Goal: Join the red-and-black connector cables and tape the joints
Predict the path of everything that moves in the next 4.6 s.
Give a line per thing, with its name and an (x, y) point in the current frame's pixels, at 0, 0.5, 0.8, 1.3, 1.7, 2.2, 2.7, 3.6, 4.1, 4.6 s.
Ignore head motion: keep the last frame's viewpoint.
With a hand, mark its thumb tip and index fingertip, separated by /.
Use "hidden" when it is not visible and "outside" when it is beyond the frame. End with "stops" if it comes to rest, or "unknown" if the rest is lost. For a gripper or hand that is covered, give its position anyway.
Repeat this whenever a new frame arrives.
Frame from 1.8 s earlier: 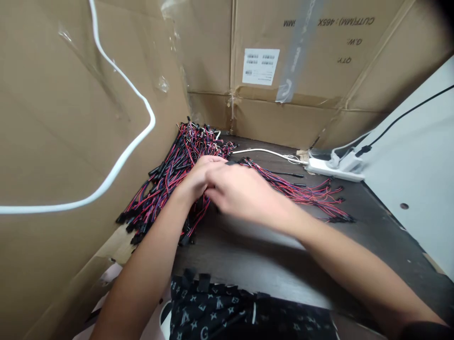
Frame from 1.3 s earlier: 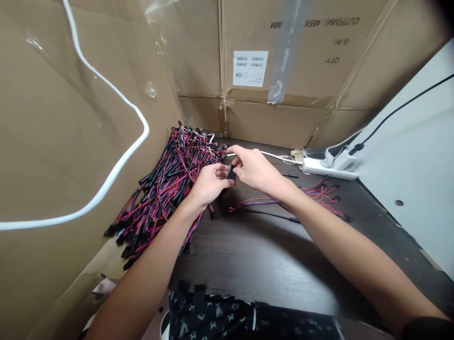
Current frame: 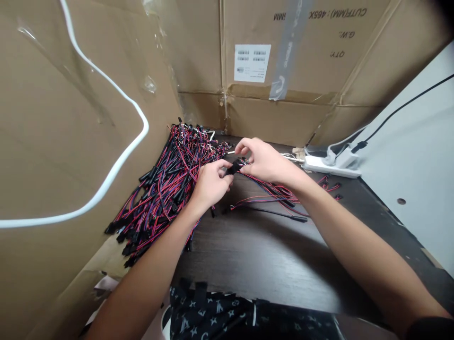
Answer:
roll of black tape: (233, 168) (229, 171) (228, 172) (230, 173) (230, 173) (231, 176) (225, 181) (217, 182) (219, 182) (234, 177)
left hand: (234, 177)/(235, 168) (234, 181)/(236, 167) (234, 181)/(231, 163) (233, 177)/(234, 166) (234, 178)/(234, 169) (234, 182)/(232, 194) (228, 175)/(228, 184) (224, 167)/(220, 178) (225, 167)/(222, 177) (237, 181)/(236, 183)
right hand: (246, 167)/(237, 155) (239, 174)/(233, 172) (239, 175)/(236, 174) (241, 176)/(239, 176) unknown

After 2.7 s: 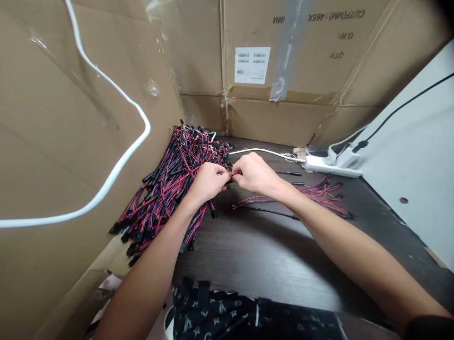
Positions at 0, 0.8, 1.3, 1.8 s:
roll of black tape: (227, 181) (219, 182) (221, 183) (236, 177)
left hand: (230, 176)/(230, 185) (226, 167)/(222, 179) (226, 168)/(223, 178) (239, 181)/(238, 183)
right hand: (236, 176)/(235, 181) (232, 174)/(222, 180) (228, 205)/(217, 218) unknown

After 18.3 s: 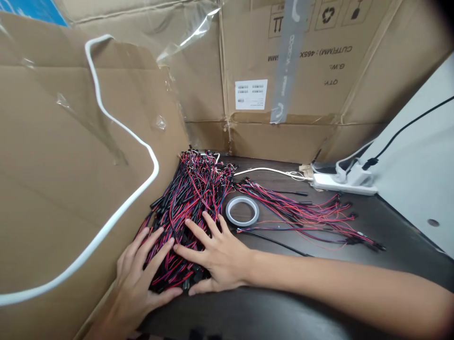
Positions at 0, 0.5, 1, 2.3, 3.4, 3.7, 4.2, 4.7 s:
roll of black tape: (242, 211) (242, 211) (242, 211) (242, 211) (242, 211) (242, 218) (246, 188) (209, 173)
large pile of red-and-black cables: (189, 213) (197, 193) (196, 197) (209, 200) stops
single red-and-black connector cable: (281, 234) (281, 234) (281, 234) (269, 229) (260, 233) (256, 277) (283, 220) (280, 226)
left hand: (181, 279)/(174, 240) (191, 245)/(185, 215) (156, 248)/(165, 221) (258, 218)/(254, 224) (243, 219)/(225, 220) (256, 240)/(243, 233) (249, 199)/(247, 199) (214, 177)/(214, 178)
right hand: (188, 305)/(173, 248) (195, 255)/(185, 219) (209, 266)/(195, 228) (291, 247)/(293, 244) (304, 235)/(301, 239) (300, 260)/(302, 263) (324, 215)/(323, 221) (293, 226)/(286, 227)

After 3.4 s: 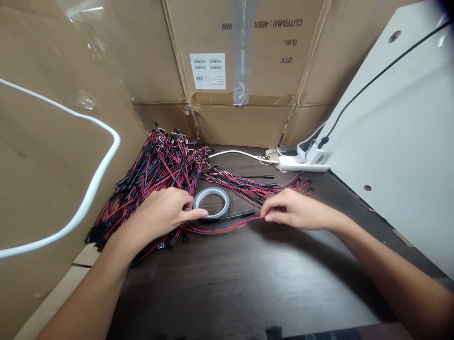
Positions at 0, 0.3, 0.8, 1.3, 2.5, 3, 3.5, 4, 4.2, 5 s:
roll of black tape: (211, 203) (209, 212) (210, 179) (158, 165) (240, 210) (242, 229) (233, 244) (259, 243) (254, 229) (232, 212)
single red-and-black connector cable: (227, 224) (223, 270) (250, 208) (247, 214) hidden (252, 201) stops
left hand: (205, 212)/(187, 216) (220, 232)/(207, 227) (207, 190)/(207, 190) (152, 166)/(155, 169) (229, 220)/(233, 207) (246, 256)/(247, 253) (231, 227)/(232, 232) (237, 223)/(243, 215) (234, 225)/(239, 233) (248, 237)/(244, 230)
right hand: (266, 218)/(265, 223) (264, 243)/(266, 246) (285, 196)/(285, 202) (258, 211)/(253, 214) (256, 210)/(245, 205) (266, 219)/(245, 213) (256, 232)/(253, 235) (264, 215)/(270, 222) (266, 205)/(271, 211) (254, 209)/(254, 214)

